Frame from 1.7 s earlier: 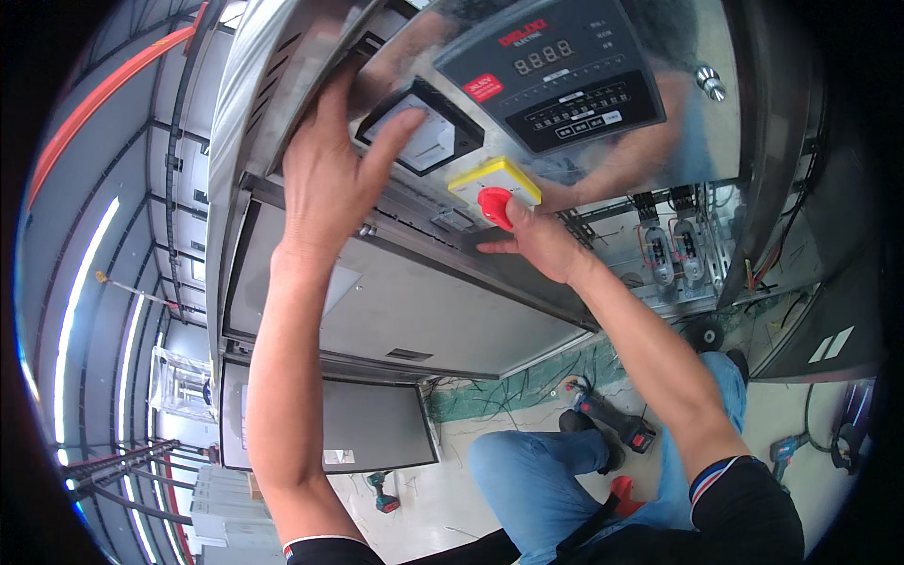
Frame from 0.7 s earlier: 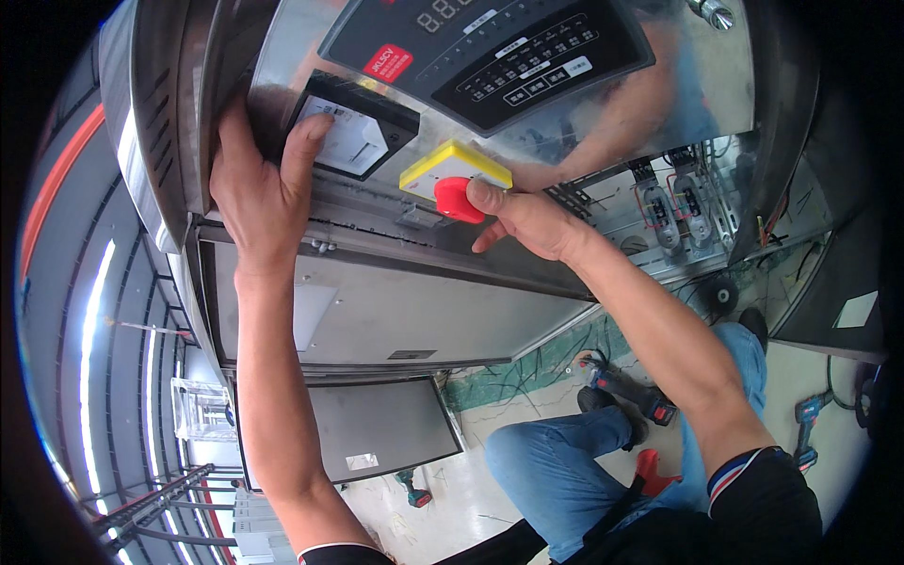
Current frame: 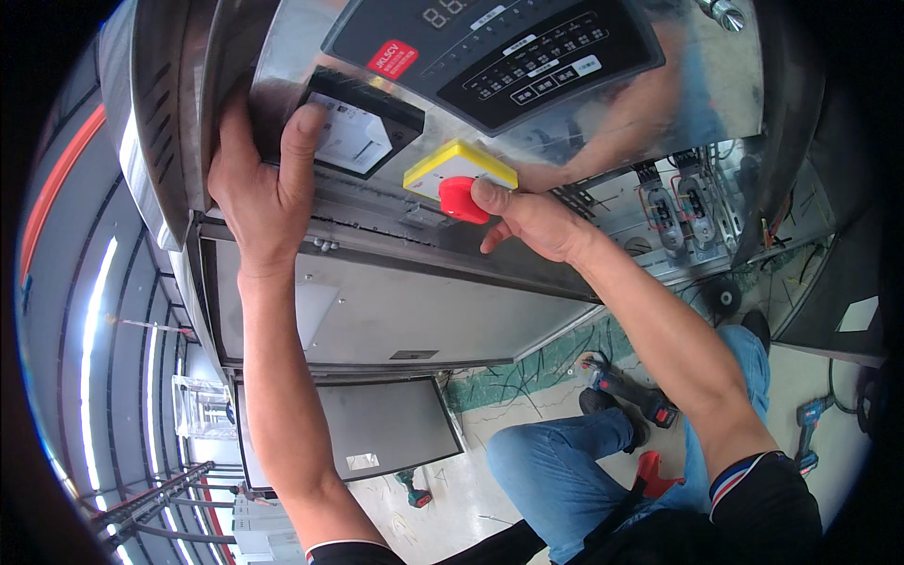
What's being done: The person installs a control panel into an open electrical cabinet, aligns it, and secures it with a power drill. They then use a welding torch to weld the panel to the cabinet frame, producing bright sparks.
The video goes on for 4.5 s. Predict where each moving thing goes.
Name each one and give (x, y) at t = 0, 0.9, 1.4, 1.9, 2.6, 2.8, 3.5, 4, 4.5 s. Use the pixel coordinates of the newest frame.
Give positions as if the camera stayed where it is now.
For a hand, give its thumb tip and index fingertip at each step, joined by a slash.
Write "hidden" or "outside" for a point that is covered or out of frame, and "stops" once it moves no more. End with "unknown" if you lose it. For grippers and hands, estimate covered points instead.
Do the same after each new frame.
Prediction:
metal control panel with meter, display and red switch: (463, 89) (471, 72) (470, 76) (480, 66) (497, 63) (506, 60) (503, 58) (503, 59) (496, 64)
left hand: (324, 110)/(253, 76) (315, 107)/(252, 75) (314, 104)/(261, 75) (329, 102)/(267, 73) (390, 286)/(333, 270) (404, 280)/(340, 256) (419, 286)/(350, 261) (438, 276)/(366, 246) (449, 255)/(368, 220)
right hand: (479, 185)/(452, 177) (474, 175)/(448, 167) (483, 174)/(458, 166) (528, 149)/(480, 143) (510, 150)/(476, 142) stops

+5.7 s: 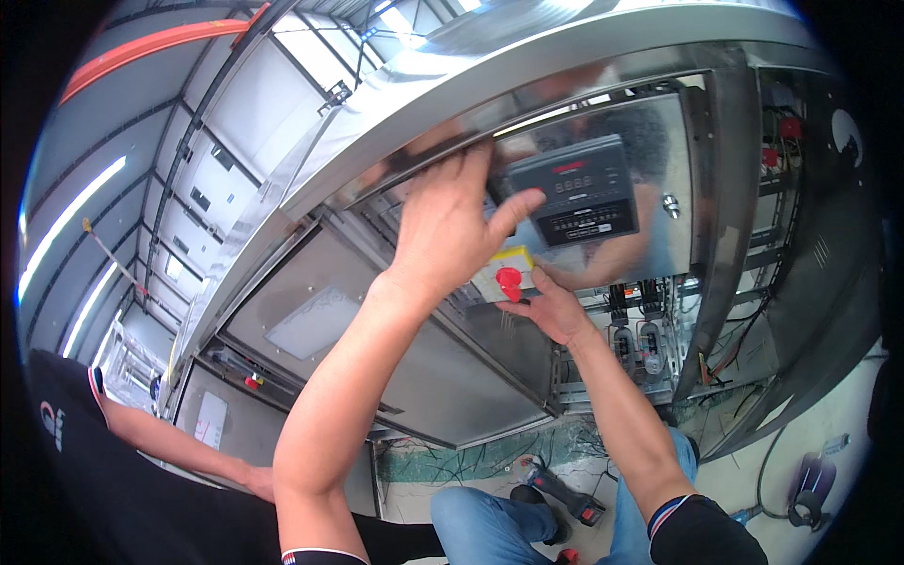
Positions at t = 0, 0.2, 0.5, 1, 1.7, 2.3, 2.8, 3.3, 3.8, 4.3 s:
metal control panel with meter, display and red switch: (544, 209) (536, 210) (539, 206) (556, 212) (479, 193) (516, 223) (531, 231) (517, 229) (519, 216) hidden
left hand: (531, 198)/(491, 139) (528, 182)/(485, 141) (505, 302)/(481, 276) (469, 303)/(491, 276) (413, 286)/(437, 252) (425, 250)/(439, 236) (435, 245)/(449, 235) (429, 260)/(438, 243) (477, 253)/(509, 240) unknown
right hand: (537, 267)/(512, 255) (535, 269)/(508, 256) (536, 266)/(513, 252) (542, 273)/(514, 257) (517, 270)/(496, 253) (541, 283)/(516, 280) (547, 281)/(512, 297) (590, 318)/(578, 311) (580, 318)/(573, 310) outside

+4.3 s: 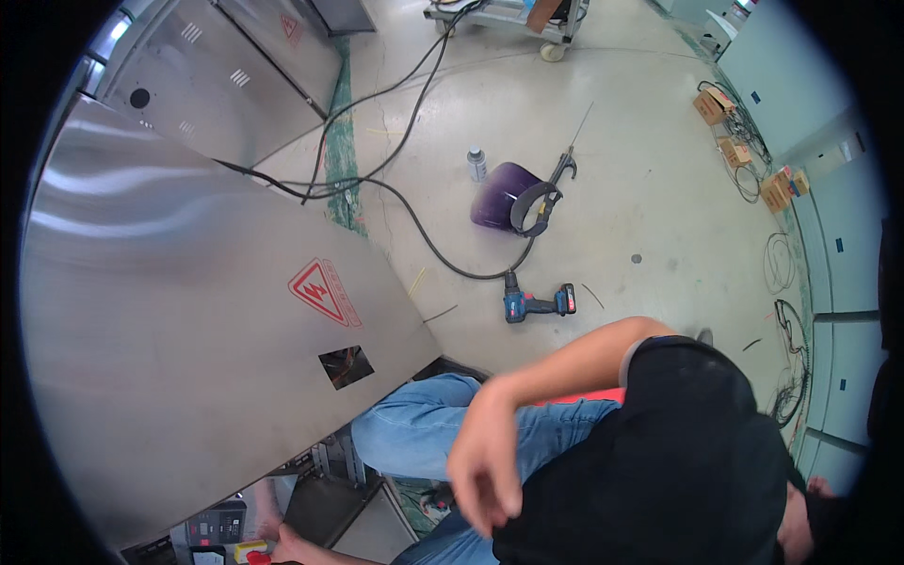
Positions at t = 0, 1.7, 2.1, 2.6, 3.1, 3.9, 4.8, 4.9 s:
metal control panel with meter, display and red switch: hidden hidden hidden hidden (244, 534) (270, 515) (240, 534) (235, 537)
black welding electrode holder with rod: (565, 164) (589, 281) (595, 291) (600, 290) (597, 240) (422, 290) (223, 416) (217, 417)
right hand: (521, 512)/(495, 533) (559, 288)/(567, 294) (562, 291)/(565, 297) (579, 278)/(577, 286) (577, 254)/(579, 254) outside (238, 508)/(227, 498) (229, 513)/(208, 495)

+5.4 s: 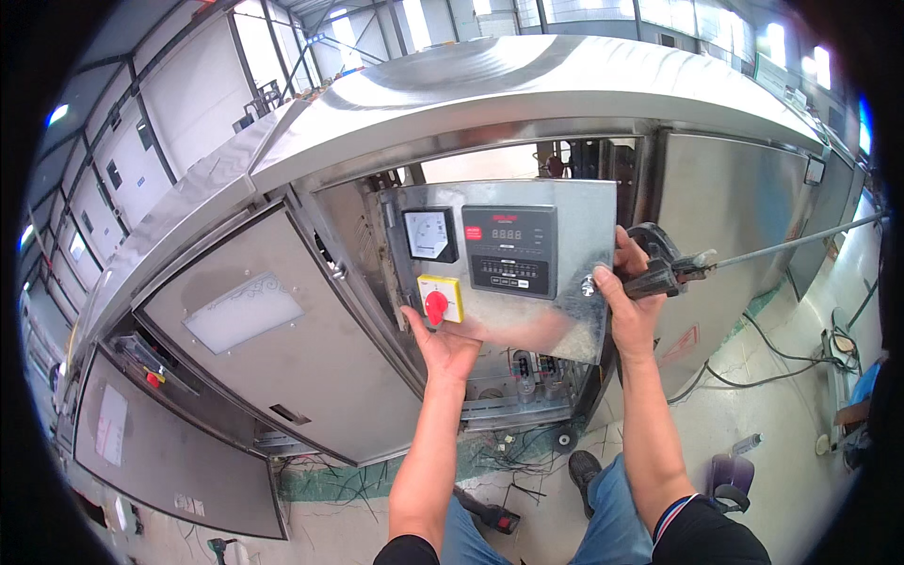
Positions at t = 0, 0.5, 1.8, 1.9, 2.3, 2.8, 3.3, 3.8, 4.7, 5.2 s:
metal control panel with meter, display and red switch: (497, 261) (501, 263) (495, 241) (488, 237) (486, 235) (480, 232) (491, 228) (481, 228) stops
black welding electrode holder with rod: (657, 277) (685, 277) (650, 264) (642, 277) (633, 303) (626, 293) (636, 288) (643, 283) (633, 289) (649, 288)
left hand: (404, 307)/(451, 283) (384, 310)/(435, 283) (374, 316)/(412, 274) (373, 316)/(411, 275) (374, 313)/(405, 270) (374, 310)/(404, 268) (383, 301)/(413, 265) (375, 309)/(414, 265) (367, 331)/(395, 275) (365, 333)/(393, 278)
right hand: (598, 273)/(617, 232) (611, 272)/(629, 230) (612, 274)/(629, 247) (608, 282)/(626, 257) (587, 295)/(605, 267) (573, 287)/(596, 253) (580, 278)/(596, 250) (588, 271)/(600, 244) (580, 267)/(598, 238) (593, 265)/(607, 241)

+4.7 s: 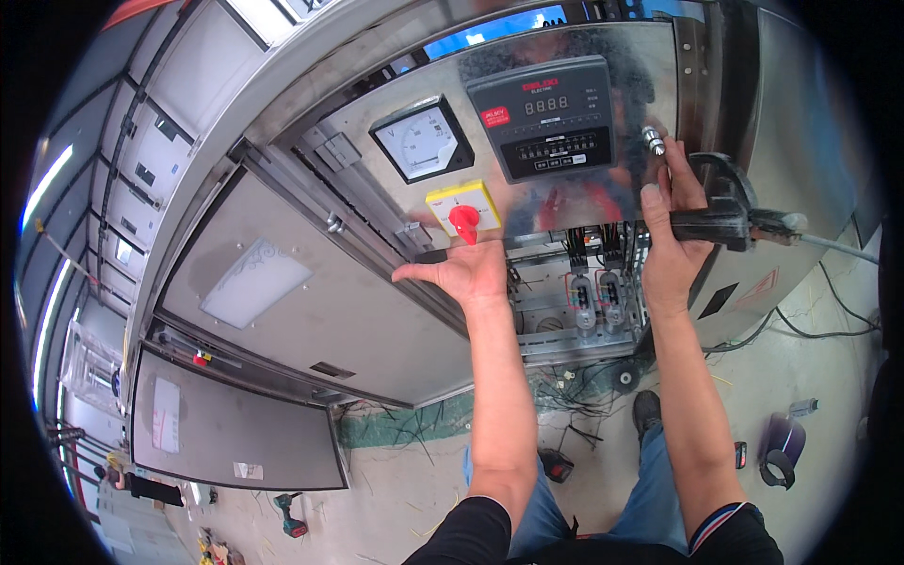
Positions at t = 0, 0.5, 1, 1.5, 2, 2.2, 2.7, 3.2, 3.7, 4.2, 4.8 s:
metal control panel with meter, display and red switch: (508, 144) (509, 143) (512, 141) (509, 139) (517, 137) (516, 134) (510, 148) (491, 131) (496, 143) stops
black welding electrode holder with rod: (720, 223) (742, 224) (727, 231) (720, 214) (739, 218) (735, 217) (655, 255) (649, 226) (613, 223) (655, 217) (650, 226)
right hand: (650, 189)/(671, 149) (668, 186)/(684, 153) (656, 202)/(679, 169) (648, 191)/(666, 153) (661, 191)/(678, 157) (657, 189)/(674, 158) (607, 243)/(613, 244) (585, 212)/(596, 212) (582, 218)/(588, 217) (590, 210)/(602, 210) (590, 213)/(602, 214)

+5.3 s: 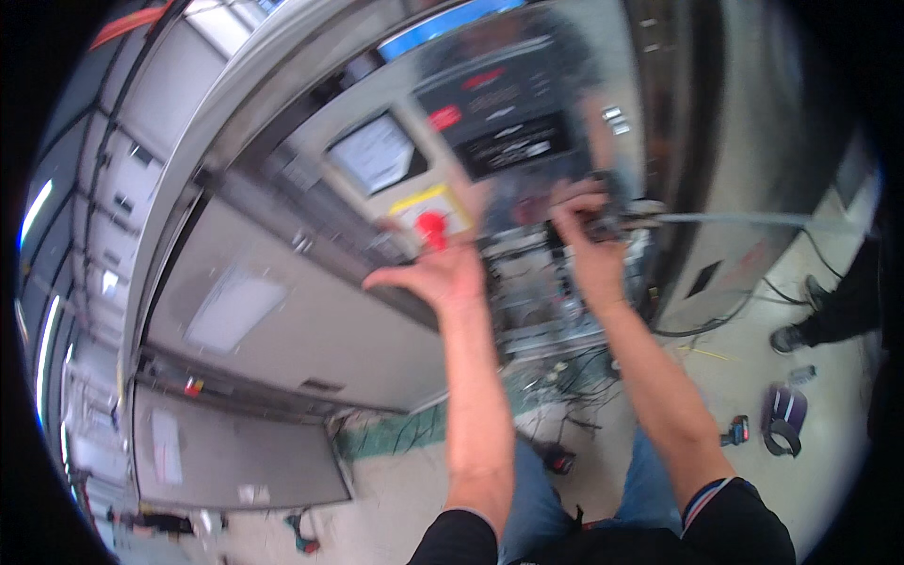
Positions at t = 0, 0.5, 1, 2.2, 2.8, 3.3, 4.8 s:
metal control panel with meter, display and red switch: (463, 140) (451, 142) (442, 145) (473, 139) (476, 139) (476, 140) (465, 143)
black welding electrode holder with rod: (617, 222) (589, 221) (570, 219) (620, 211) (627, 211) stops
left hand: (365, 287)/(391, 212) (366, 261)/(386, 208) (362, 257)/(376, 207) (370, 287)/(413, 202) (369, 294)/(397, 217) (371, 295)/(400, 216) (364, 290)/(388, 219)

